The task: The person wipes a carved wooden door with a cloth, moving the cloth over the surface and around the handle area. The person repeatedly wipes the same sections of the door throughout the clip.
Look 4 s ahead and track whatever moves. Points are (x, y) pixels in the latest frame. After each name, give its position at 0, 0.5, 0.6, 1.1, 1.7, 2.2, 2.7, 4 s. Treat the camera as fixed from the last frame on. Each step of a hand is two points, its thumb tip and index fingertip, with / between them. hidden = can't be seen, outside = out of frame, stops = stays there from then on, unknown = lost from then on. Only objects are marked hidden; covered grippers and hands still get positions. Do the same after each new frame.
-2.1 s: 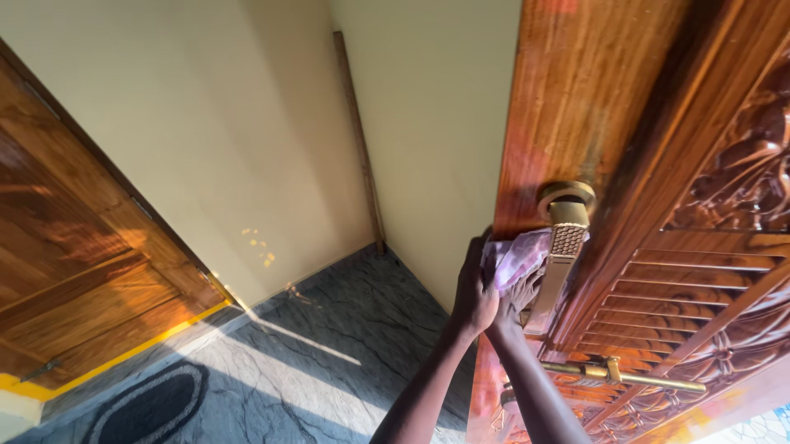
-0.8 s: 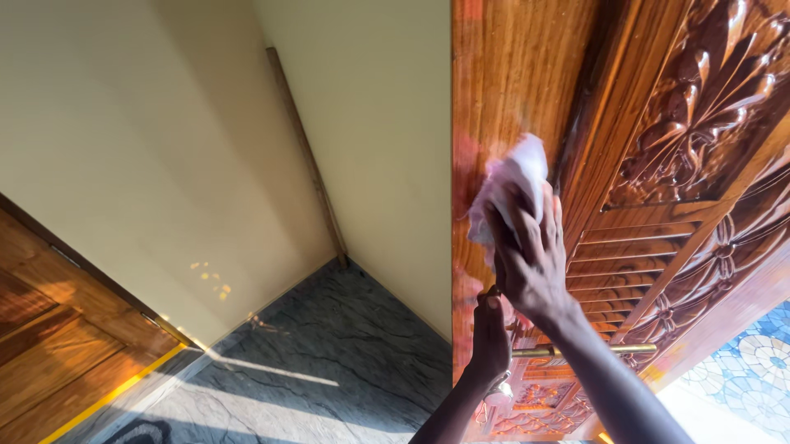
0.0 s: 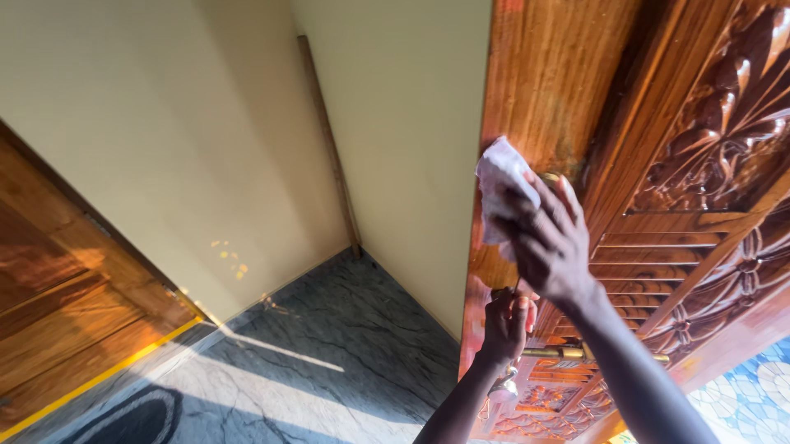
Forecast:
light purple cloth: (506, 191) (556, 116) (550, 105) outside outside outside outside outside
left hand: (523, 300)/(528, 310) (536, 302)/(542, 305) (536, 303)/(542, 306) (533, 301)/(540, 304) (688, 278)/(692, 248) outside outside outside
right hand: (510, 240)/(499, 219) (563, 182)/(562, 133) (557, 175)/(541, 129) (656, 0)/outside (778, 179)/outside outside outside outside

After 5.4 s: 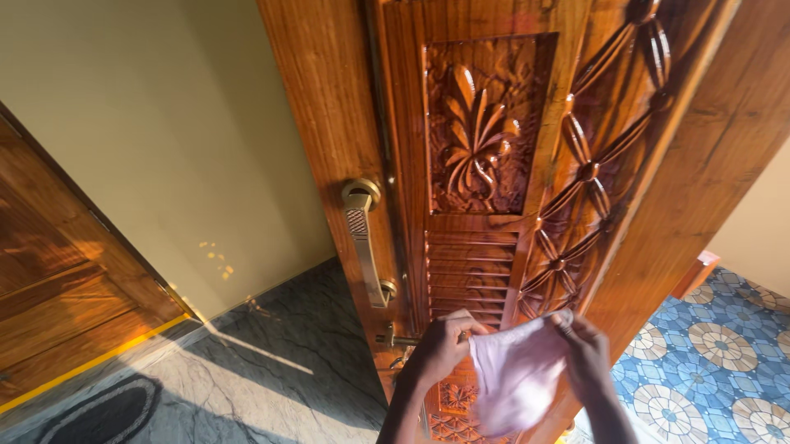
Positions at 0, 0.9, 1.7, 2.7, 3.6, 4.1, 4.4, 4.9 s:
light purple cloth: (518, 372) (559, 192) (413, 23) hidden (761, 64) outside outside (680, 233)
left hand: (478, 341)/(487, 331) (513, 224)/(517, 193) (365, 97)/(355, 50) unknown
right hand: (550, 325)/(544, 322) (532, 214)/(566, 180) (370, 74)/outside unknown

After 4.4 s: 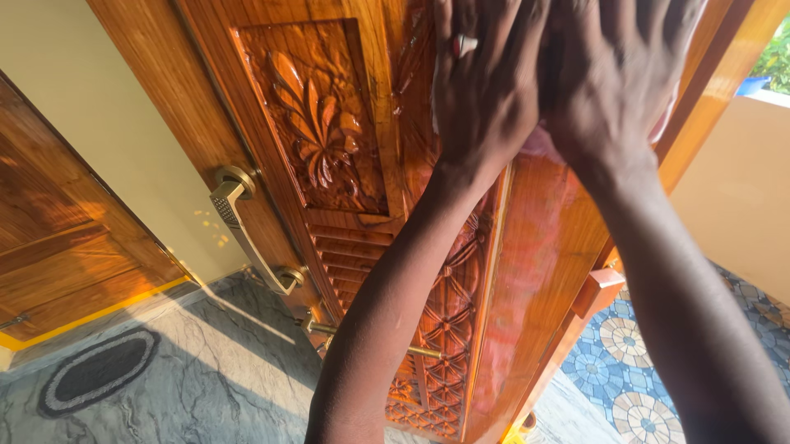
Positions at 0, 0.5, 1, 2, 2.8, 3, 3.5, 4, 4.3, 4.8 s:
light purple cloth: (549, 86) (527, 251) (489, 268) (487, 56) (587, 131) (558, 211) (512, 262) (360, 253) (292, 243) (319, 249)
left hand: (515, 45)/outside (512, 259)/(499, 233) (474, 274)/(455, 245) outside (554, 136)/(554, 84) (533, 221)/(533, 184) (486, 266)/(497, 236) (329, 250)/(330, 224) (291, 266)/(262, 233) (325, 276)/(301, 234)
right hand: (566, 45)/outside (513, 258)/(519, 227) (477, 277)/(473, 245) unknown

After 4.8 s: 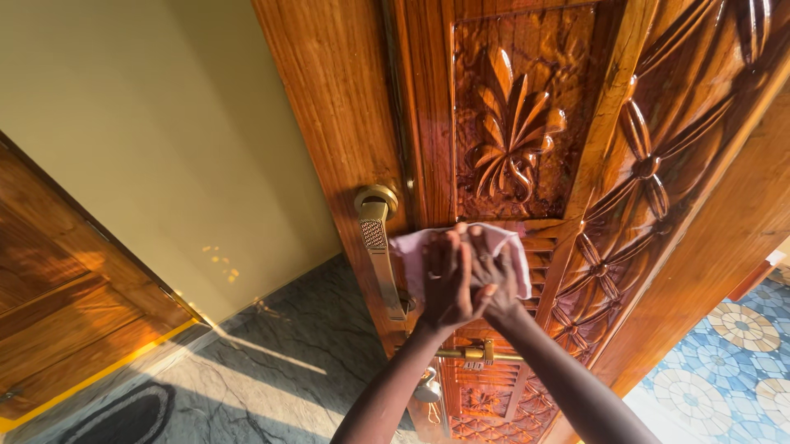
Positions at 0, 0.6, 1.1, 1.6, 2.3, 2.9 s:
light purple cloth: (463, 259) (505, 223) (506, 102) (506, 85) (496, 120) (510, 98)
left hand: (490, 286)/(460, 243) (518, 231)/(489, 175) (542, 48)/outside (554, 18)/outside (475, 142)/(474, 98) (515, 106)/(486, 48)
right hand: (447, 275)/(452, 238) (490, 212)/(521, 168) (499, 37)/outside (547, 3)/outside (476, 125)/(470, 75) (533, 85)/(533, 21)

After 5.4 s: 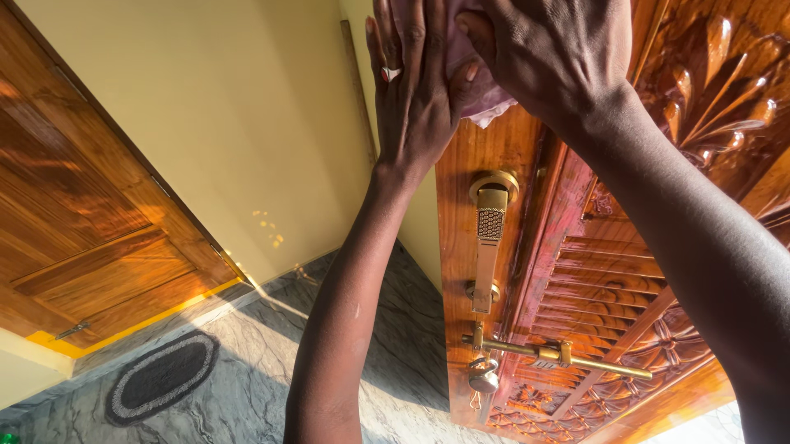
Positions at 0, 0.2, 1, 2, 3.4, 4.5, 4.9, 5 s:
light purple cloth: (475, 68) (476, 69) (573, 176) (773, 189) outside outside outside outside
left hand: (478, 71)/outside (479, 65)/outside (640, 245)/(558, 180) (744, 294)/(722, 187) outside outside outside outside

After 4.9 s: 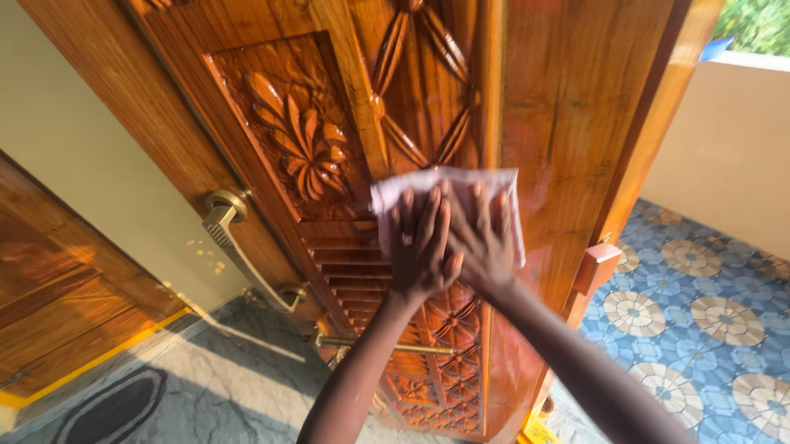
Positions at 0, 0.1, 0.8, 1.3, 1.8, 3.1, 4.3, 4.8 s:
light purple cloth: (448, 216) (450, 249) (490, 249) (530, 83) (534, 47) (535, 230) (427, 246) (387, 185)
left hand: (458, 251)/(440, 204) (460, 290)/(443, 249) (493, 279)/(474, 240) (536, 112)/(512, 37) (548, 17)/outside (541, 260)/(521, 218) (422, 266)/(388, 225) (415, 216)/(384, 151)
right hand: (436, 240)/(435, 201) (438, 280)/(437, 247) (486, 263)/(508, 228) (515, 96)/(573, 16) unknown

